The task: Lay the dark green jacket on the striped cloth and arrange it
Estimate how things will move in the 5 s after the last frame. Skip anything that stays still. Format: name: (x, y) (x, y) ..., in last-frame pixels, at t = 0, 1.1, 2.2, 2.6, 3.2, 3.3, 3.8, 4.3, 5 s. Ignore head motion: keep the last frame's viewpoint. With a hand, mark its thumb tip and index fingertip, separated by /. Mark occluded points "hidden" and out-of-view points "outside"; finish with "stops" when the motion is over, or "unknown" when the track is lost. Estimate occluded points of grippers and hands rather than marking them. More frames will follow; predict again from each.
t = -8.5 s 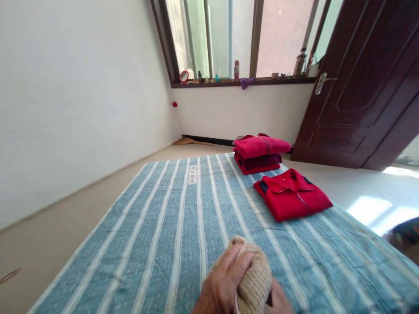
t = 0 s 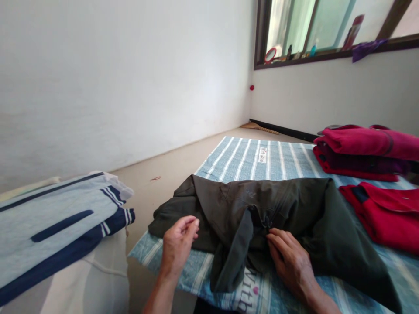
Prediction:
dark green jacket: (268, 227) (265, 214) (249, 208) stops
left hand: (200, 222)/(199, 221) (236, 223)/(240, 229) (214, 180)/(211, 185) (215, 180)/(212, 187) (221, 182)/(214, 175) (221, 182)/(214, 176) (215, 184)/(207, 177) (214, 184)/(205, 176) (217, 182)/(208, 177)
right hand: (272, 243)/(265, 239) (217, 209)/(221, 208) (249, 174)/(252, 178) (250, 174)/(253, 178) (250, 174)/(254, 179) (251, 173)/(255, 178) (254, 174)/(258, 176) stops

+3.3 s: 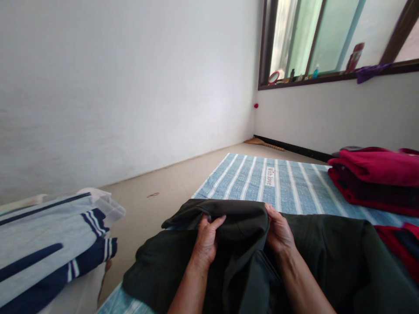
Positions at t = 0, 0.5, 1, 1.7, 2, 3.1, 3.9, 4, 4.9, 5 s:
left hand: (225, 215)/(217, 204) (217, 217)/(209, 205) (217, 216)/(206, 204) (220, 216)/(210, 206) (219, 216)/(210, 207) (219, 215)/(212, 207) (218, 215)/(212, 208) (218, 215)/(212, 208) (215, 216)/(211, 217) (226, 221)/(225, 231)
right hand: (264, 207)/(268, 212) (267, 206)/(271, 208) (267, 206)/(271, 209) (267, 206)/(270, 209) (267, 206)/(270, 209) (265, 205)/(267, 209) (265, 205)/(267, 209) (265, 205)/(266, 209) (262, 206)/(261, 203) (261, 207)/(261, 203)

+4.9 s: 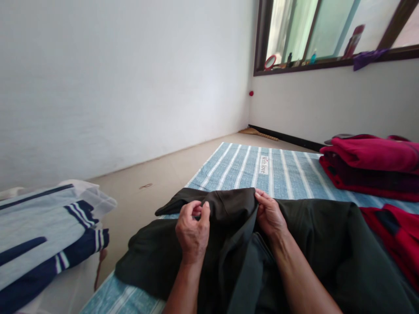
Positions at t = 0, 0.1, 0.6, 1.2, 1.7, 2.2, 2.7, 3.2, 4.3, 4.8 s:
left hand: (207, 204)/(202, 206) (218, 209)/(216, 219) (236, 227)/(229, 240) (224, 214)/(222, 219) stops

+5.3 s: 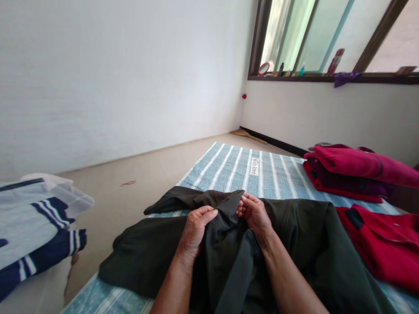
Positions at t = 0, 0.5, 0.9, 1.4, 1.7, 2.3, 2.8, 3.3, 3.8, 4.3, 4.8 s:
dark green jacket: (242, 242) (247, 244) (254, 248) (258, 251) (257, 250) (256, 246) (257, 249) (260, 256) (259, 252) (261, 255) (261, 255)
left hand: (219, 212)/(216, 219) (230, 227)/(222, 235) (217, 208)/(220, 206) (196, 187)/(212, 192) (191, 182)/(207, 188) (180, 170)/(197, 176) (188, 181)/(189, 183) (183, 228)/(180, 225) (182, 256)/(185, 246) (182, 247)/(188, 242) (195, 245)/(205, 242)
right hand: (241, 197)/(240, 198) (239, 199)/(239, 200) (277, 268)/(271, 258) outside/(265, 293) outside/(267, 278) (257, 310)/(251, 271) (263, 296)/(256, 303) (254, 272)/(251, 280) (222, 226)/(216, 213) (230, 225)/(226, 222) (229, 230)/(223, 225)

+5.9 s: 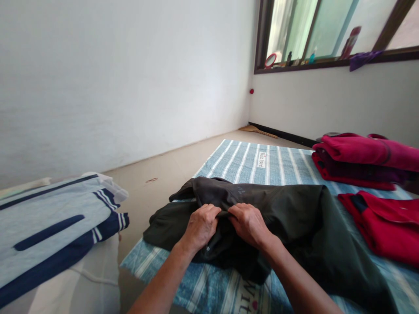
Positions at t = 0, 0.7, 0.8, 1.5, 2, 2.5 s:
left hand: (213, 217)/(222, 216) (197, 210)/(204, 202) (198, 208)/(206, 200) (197, 207)/(206, 196) (201, 208)/(212, 195) (210, 210)/(219, 200)
right hand: (232, 217)/(230, 218) (261, 284)/(252, 272) (260, 283)/(252, 269) (262, 245)/(258, 222) (262, 227)/(256, 209) (263, 258)/(260, 263)

